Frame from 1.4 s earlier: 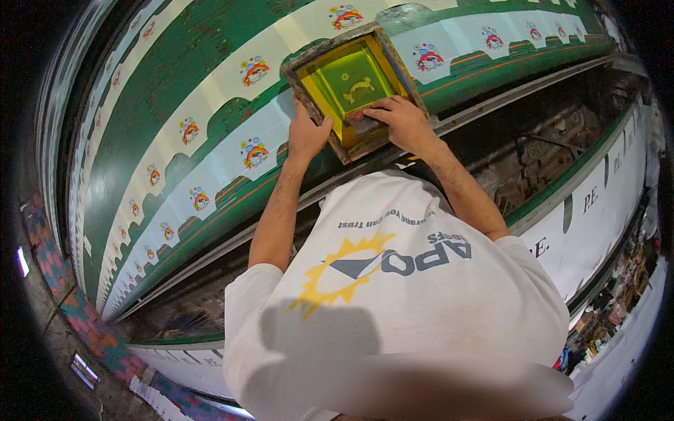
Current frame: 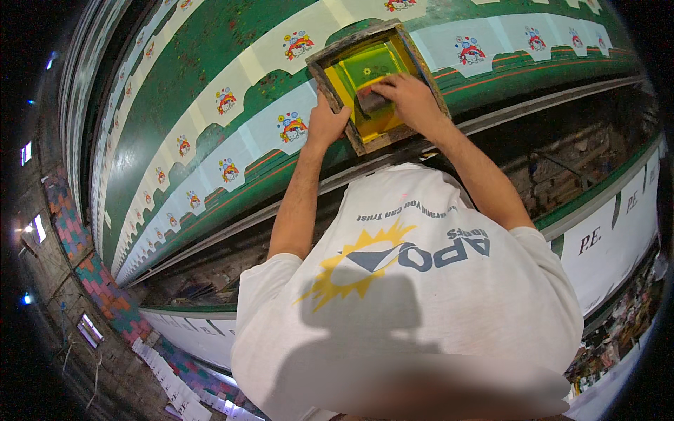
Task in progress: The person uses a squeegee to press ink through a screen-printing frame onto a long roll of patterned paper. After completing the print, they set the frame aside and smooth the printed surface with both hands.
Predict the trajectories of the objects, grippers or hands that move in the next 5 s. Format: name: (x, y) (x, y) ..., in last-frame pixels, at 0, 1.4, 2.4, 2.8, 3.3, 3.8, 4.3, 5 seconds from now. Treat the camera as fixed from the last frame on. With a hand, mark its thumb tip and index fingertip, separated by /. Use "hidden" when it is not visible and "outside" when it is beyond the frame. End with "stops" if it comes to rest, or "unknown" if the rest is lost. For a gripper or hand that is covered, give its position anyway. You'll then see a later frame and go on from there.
wooden screen-printing frame with yellow ink: (377, 86) (416, 67) (454, 61) (460, 59) (461, 60) (473, 52) (524, 43) (517, 46)
dark reddish squeegee: (376, 97) (434, 96) (477, 93) (455, 37) (462, 51) (488, 80) (538, 68) (543, 78)
left hand: (348, 107)/(322, 86) (393, 91)/(353, 68) (431, 78)/(395, 54) (438, 73)/(400, 49) (443, 73)/(405, 52) (452, 71)/(414, 43) (505, 57)/(472, 25) (503, 58)/(475, 33)
right hand: (397, 101)/(375, 88) (456, 104)/(435, 87) (492, 97)/(476, 79) (470, 41)/(452, 27) (480, 56)/(463, 42) (507, 92)/(491, 71) (551, 82)/(540, 61) (554, 85)/(542, 67)

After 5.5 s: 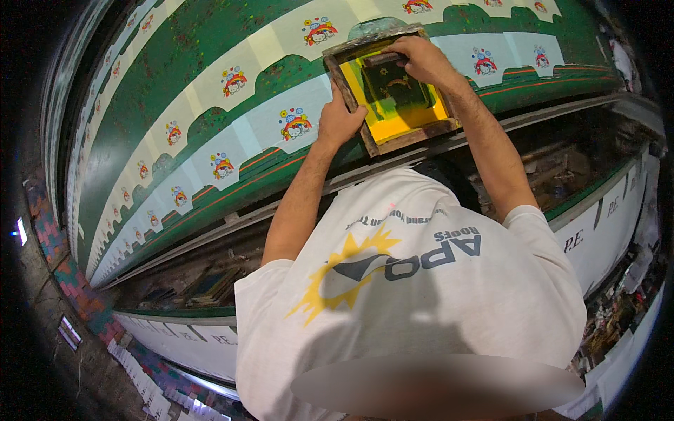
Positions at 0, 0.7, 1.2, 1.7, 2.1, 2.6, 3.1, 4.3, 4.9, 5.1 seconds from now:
wooden screen-printing frame with yellow ink: (391, 88) (392, 87) (461, 67) (471, 67) (463, 67) (466, 68) (471, 68) (519, 59) (530, 61) (520, 60)
dark reddish squeegee: (384, 61) (403, 117) (474, 100) (480, 97) (481, 94) (487, 100) (464, 40) (529, 86) (537, 82) (537, 76)
left hand: (362, 107)/(330, 78) (363, 107)/(330, 80) (434, 88)/(398, 52) (441, 80)/(415, 50) (440, 80)/(419, 50) (445, 79)/(414, 49) (452, 79)/(413, 50) (498, 71)/(468, 38) (507, 65)/(488, 34) (506, 65)/(487, 35)
right hand: (403, 61)/(385, 48) (424, 125)/(403, 107) (490, 113)/(476, 91) (495, 106)/(483, 86) (493, 107)/(483, 85) (501, 106)/(486, 88) (480, 43)/(465, 29) (541, 96)/(531, 78) (548, 90)/(539, 73) (548, 85)/(538, 69)

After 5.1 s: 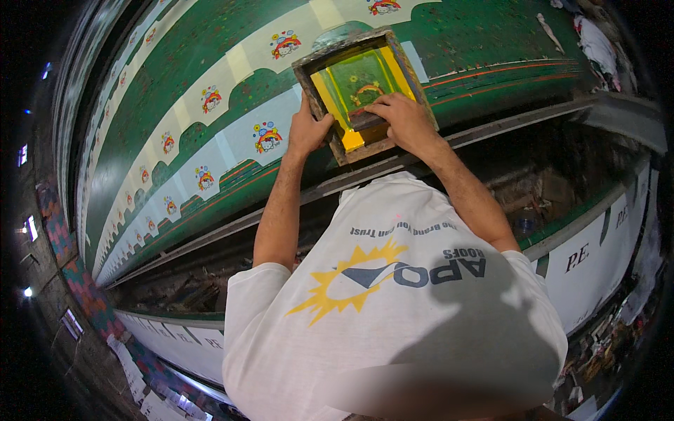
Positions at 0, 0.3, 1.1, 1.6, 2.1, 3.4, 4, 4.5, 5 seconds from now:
dark reddish squeegee: (369, 117) (360, 102) (355, 103) (366, 94) (366, 63) (358, 76) (375, 124) (374, 112) (339, 63)
right hand: (394, 122)/(368, 106) (387, 106)/(360, 90) (378, 100)/(352, 92) (391, 96)/(365, 81) (388, 60)/(365, 52) (376, 76)/(356, 67) (395, 133)/(376, 114) (401, 120)/(376, 104) (364, 66)/(340, 55)

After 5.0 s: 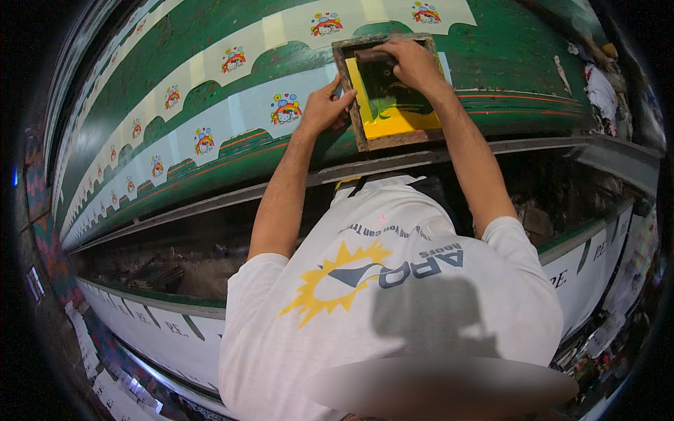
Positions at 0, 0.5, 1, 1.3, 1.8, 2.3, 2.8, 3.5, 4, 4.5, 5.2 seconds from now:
wooden screen-printing frame with yellow ink: (393, 92) (392, 92) (390, 93) (387, 92) (389, 92) (390, 88) (336, 92) (341, 107) (537, 143) (573, 206) (566, 257)
dark reddish squeegee: (376, 56) (392, 112) (399, 61) (410, 108) (392, 132) (403, 128) (353, 144) (338, 182) (510, 183) (546, 207) (552, 237)
left hand: (355, 93)/(338, 75) (355, 93)/(338, 76) (350, 97)/(334, 81) (350, 97)/(335, 82) (349, 94)/(332, 78) (361, 101)/(331, 76) (295, 118)/(267, 89) (278, 130)/(264, 92) (518, 118)/(530, 73) unknown
right hand: (398, 65)/(378, 48) (420, 113)/(390, 99) (419, 65)/(399, 51) (428, 118)/(409, 98) (412, 131)/(390, 115) (434, 127)/(438, 101) (409, 121)/(405, 111) (417, 175)/(410, 149) (525, 216)/(520, 194) (547, 259)/(547, 240) (541, 273)/(542, 255)

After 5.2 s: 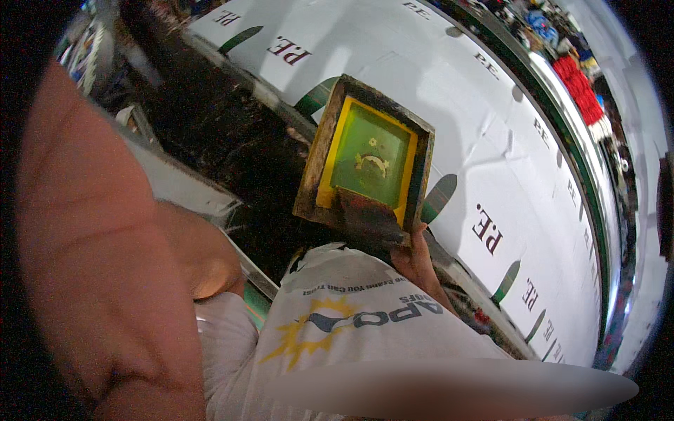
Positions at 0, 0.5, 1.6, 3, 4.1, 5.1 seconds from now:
wooden screen-printing frame with yellow ink: (366, 160) (381, 148) (328, 63) (210, 30) (153, 23) (159, 8)
dark reddish squeegee: (368, 217) (365, 197) (296, 93) (197, 58) (146, 36) (162, 12)
right hand: (423, 224)/(398, 222) (420, 208)/(396, 204) (335, 95)/(324, 104) (233, 41)/(239, 49) (175, 15)/(175, 27) (185, 8)/(190, 9)

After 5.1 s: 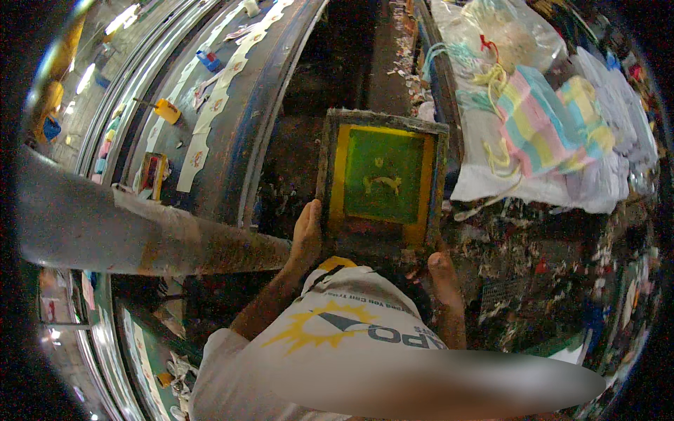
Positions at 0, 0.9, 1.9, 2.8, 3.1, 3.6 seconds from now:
wooden screen-printing frame with yellow ink: (381, 186) (314, 74) (322, 20) (284, 38) (292, 30) (296, 23)
dark reddish squeegee: (373, 239) (320, 101) (335, 26) (310, 33) (319, 22) (323, 15)
left hand: (316, 206)/(329, 207) (277, 96)/(287, 104) (305, 34)/(310, 43) (288, 34)/(290, 48) (303, 18)/(307, 34) (310, 12)/(313, 24)
right hand: (420, 256)/(428, 243) (358, 82)/(362, 83) (352, 7)/(353, 15) outside/(296, 4) (280, 8)/(279, 9) (277, 4)/(275, 6)

